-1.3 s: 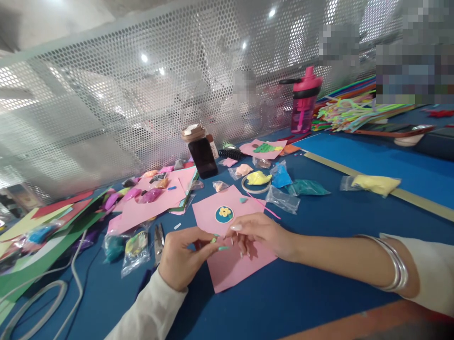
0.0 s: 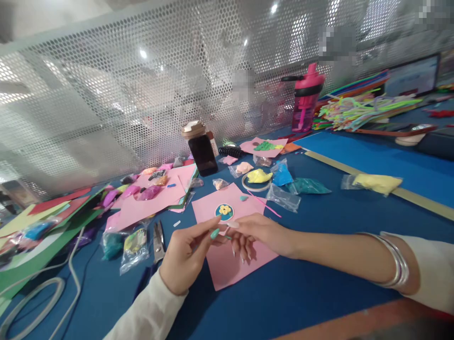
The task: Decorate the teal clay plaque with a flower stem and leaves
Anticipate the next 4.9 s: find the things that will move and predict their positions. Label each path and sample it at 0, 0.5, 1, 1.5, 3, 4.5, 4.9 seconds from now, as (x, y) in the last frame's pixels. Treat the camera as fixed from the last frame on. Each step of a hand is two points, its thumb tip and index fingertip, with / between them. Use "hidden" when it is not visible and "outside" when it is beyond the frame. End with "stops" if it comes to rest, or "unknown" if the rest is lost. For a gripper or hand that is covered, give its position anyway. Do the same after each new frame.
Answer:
left hand: (217, 232)/(225, 219) (219, 240)/(225, 238) (217, 234)/(223, 226) (198, 222)/(196, 251) (212, 230)/(217, 223) (221, 239)/(228, 236) (224, 248)/(233, 223)
right hand: (229, 223)/(230, 247) (229, 223)/(223, 244) (229, 224)/(228, 246) (229, 223)/(227, 248) (229, 225)/(225, 251) (229, 227)/(230, 252) (229, 246)/(231, 252)

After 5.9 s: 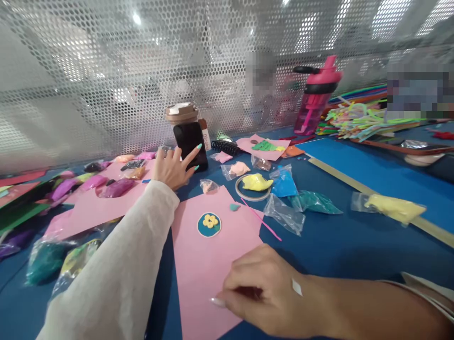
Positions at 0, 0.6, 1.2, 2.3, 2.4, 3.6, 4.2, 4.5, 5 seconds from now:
left hand: (197, 166)/(199, 147) (226, 238)/(221, 229) (222, 267)/(225, 264) (209, 267)/(225, 250) (210, 265)/(224, 251) (220, 259)/(221, 253) (203, 256)/(215, 256) (210, 259)/(216, 255) (210, 278)/(226, 269)
right hand: (220, 303)/(233, 316) (219, 260)/(219, 246) (226, 263)/(215, 238) (219, 254)/(222, 269) (220, 253)/(222, 271) (236, 229)/(220, 274) (233, 231)/(226, 269) (229, 238)/(225, 273) (228, 240)/(226, 277)

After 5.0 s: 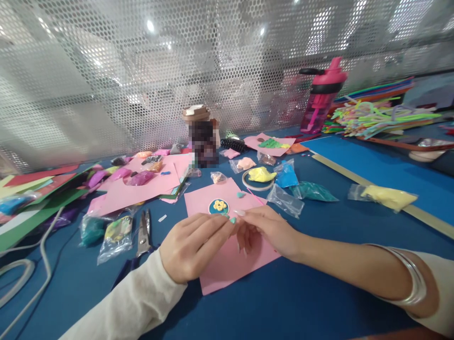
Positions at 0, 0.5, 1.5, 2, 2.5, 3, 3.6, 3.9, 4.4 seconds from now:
small green clay piece: (233, 220) (230, 226) (234, 221) (233, 216) (232, 226) (229, 224) (222, 225) (226, 225) (223, 223)
left hand: (222, 235)/(234, 229) (231, 243)/(231, 237) (228, 230)/(232, 217) (227, 231)/(231, 215) (231, 232)/(230, 224) (222, 228)/(218, 240) (228, 229)/(209, 234) (223, 225)/(215, 231) (220, 223)/(203, 239)
right hand: (235, 210)/(233, 238) (230, 239)/(229, 251) (230, 220)/(230, 235) (231, 213)/(248, 237) (240, 206)/(235, 248) (233, 217)/(234, 245) (234, 230)/(225, 239) (237, 217)/(234, 235) (234, 229)/(224, 230)

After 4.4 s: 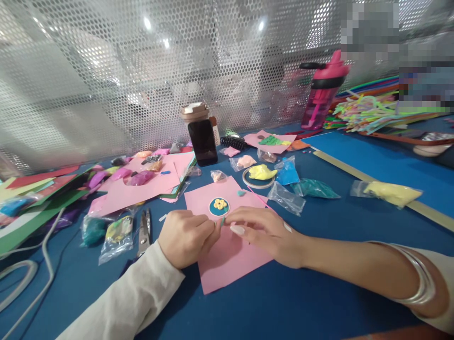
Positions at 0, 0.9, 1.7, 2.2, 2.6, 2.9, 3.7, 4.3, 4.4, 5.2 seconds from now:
small green clay piece: (223, 222) (232, 228) hidden hidden (228, 222) (231, 223) (230, 220) (227, 219) (228, 221) hidden
left hand: (220, 222)/(202, 239) (233, 235)/(226, 230) (238, 242)/(225, 245) (229, 240)/(233, 241) (222, 223)/(226, 219) (232, 234)/(231, 226) (222, 227)/(225, 225) (222, 225)/(223, 222) (222, 225)/(220, 225) (207, 213)/(216, 211)
right hand: (233, 229)/(223, 229) (229, 221)/(236, 239) (233, 242)/(242, 250) (233, 235)/(246, 257) (233, 217)/(236, 231) (231, 230)/(235, 239) (230, 213)/(234, 229) (229, 217)/(234, 228) (230, 218)/(233, 229) (234, 260)/(229, 260)

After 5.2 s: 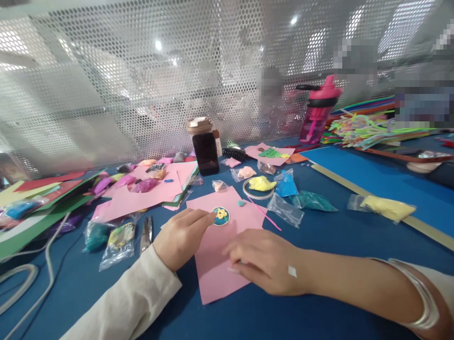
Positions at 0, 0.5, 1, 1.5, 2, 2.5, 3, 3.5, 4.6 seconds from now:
small green clay piece: hidden hidden (238, 265) (264, 241) (266, 234) (253, 217) (242, 229) (241, 231) (238, 233)
pink paper sheet: (228, 239) (231, 244) (239, 254) stops
teal clay plaque with yellow flower: (220, 216) (225, 220) (230, 225) stops
left hand: (209, 221)/(217, 220) (209, 223)/(210, 223) (216, 226)/(220, 226) (216, 237)/(229, 232) (265, 234)/(263, 234) (246, 225)/(254, 220) (237, 234)/(245, 229) (239, 234)/(244, 233) (231, 229)/(237, 227)
right hand: (234, 268)/(229, 269) (240, 299)/(215, 277) (236, 271)/(222, 270) (257, 210)/(247, 212) (268, 194)/(261, 198) (253, 207)/(255, 216) (239, 233)/(246, 245) (240, 233)/(247, 241) (238, 231)/(240, 239)

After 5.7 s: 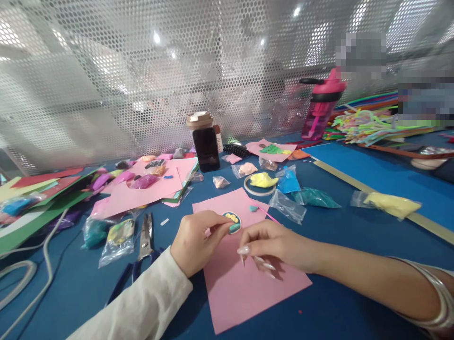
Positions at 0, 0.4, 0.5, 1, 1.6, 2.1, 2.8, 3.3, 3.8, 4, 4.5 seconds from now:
left hand: (232, 226)/(235, 227) (231, 226)/(235, 226) (231, 227)/(234, 227) (227, 221)/(230, 221) (230, 216)/(236, 215) (229, 216)/(240, 215) (226, 226)/(237, 220) (228, 229)/(238, 219) (228, 229)/(238, 216) (225, 227)/(237, 215) (238, 236)/(244, 231)
right hand: (240, 251)/(245, 261) (240, 254)/(246, 264) (239, 255)/(246, 264) (241, 259)/(245, 268) (247, 281)/(252, 289) (247, 278)/(253, 284) (245, 282)/(254, 285) (247, 279)/(256, 284) (246, 280)/(257, 284) (247, 277)/(254, 286) (241, 232)/(255, 244)

